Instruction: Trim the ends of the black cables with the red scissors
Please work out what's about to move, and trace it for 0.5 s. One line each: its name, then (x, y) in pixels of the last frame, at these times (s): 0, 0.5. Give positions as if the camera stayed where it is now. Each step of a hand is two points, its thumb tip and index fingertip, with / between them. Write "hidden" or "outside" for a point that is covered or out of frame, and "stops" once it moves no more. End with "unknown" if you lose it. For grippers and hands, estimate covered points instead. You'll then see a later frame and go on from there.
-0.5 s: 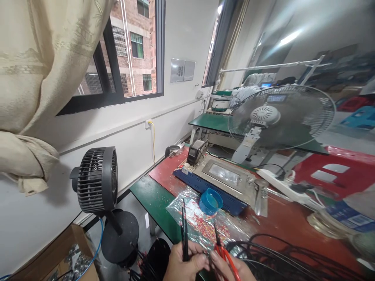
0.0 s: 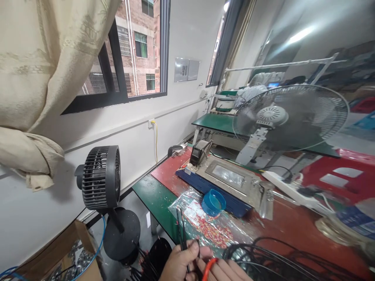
bunch of black cables: (183, 239) (172, 238)
left hand: (198, 241)/(204, 250) (185, 235)/(190, 237)

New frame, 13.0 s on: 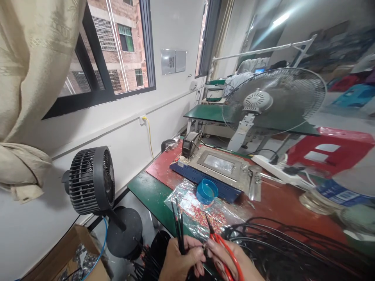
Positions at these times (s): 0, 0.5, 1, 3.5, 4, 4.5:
red scissors: (216, 238) (211, 240) (212, 238) hidden hidden (239, 199)
left hand: (203, 247)/(204, 255) (198, 242)/(203, 262) (199, 243)/(201, 263) (198, 243)/(200, 249) (193, 235)/(198, 249) (174, 226)/(190, 235)

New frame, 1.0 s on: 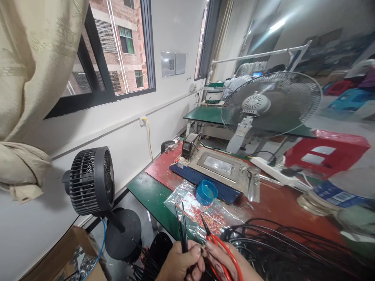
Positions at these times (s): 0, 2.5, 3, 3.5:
red scissors: (212, 239) hidden hidden (239, 200)
bunch of black cables: (184, 240) (179, 239) (176, 237) (179, 239)
left hand: (199, 243)/(202, 264) (199, 244)/(200, 250) (194, 236)/(198, 250) (175, 227)/(190, 236)

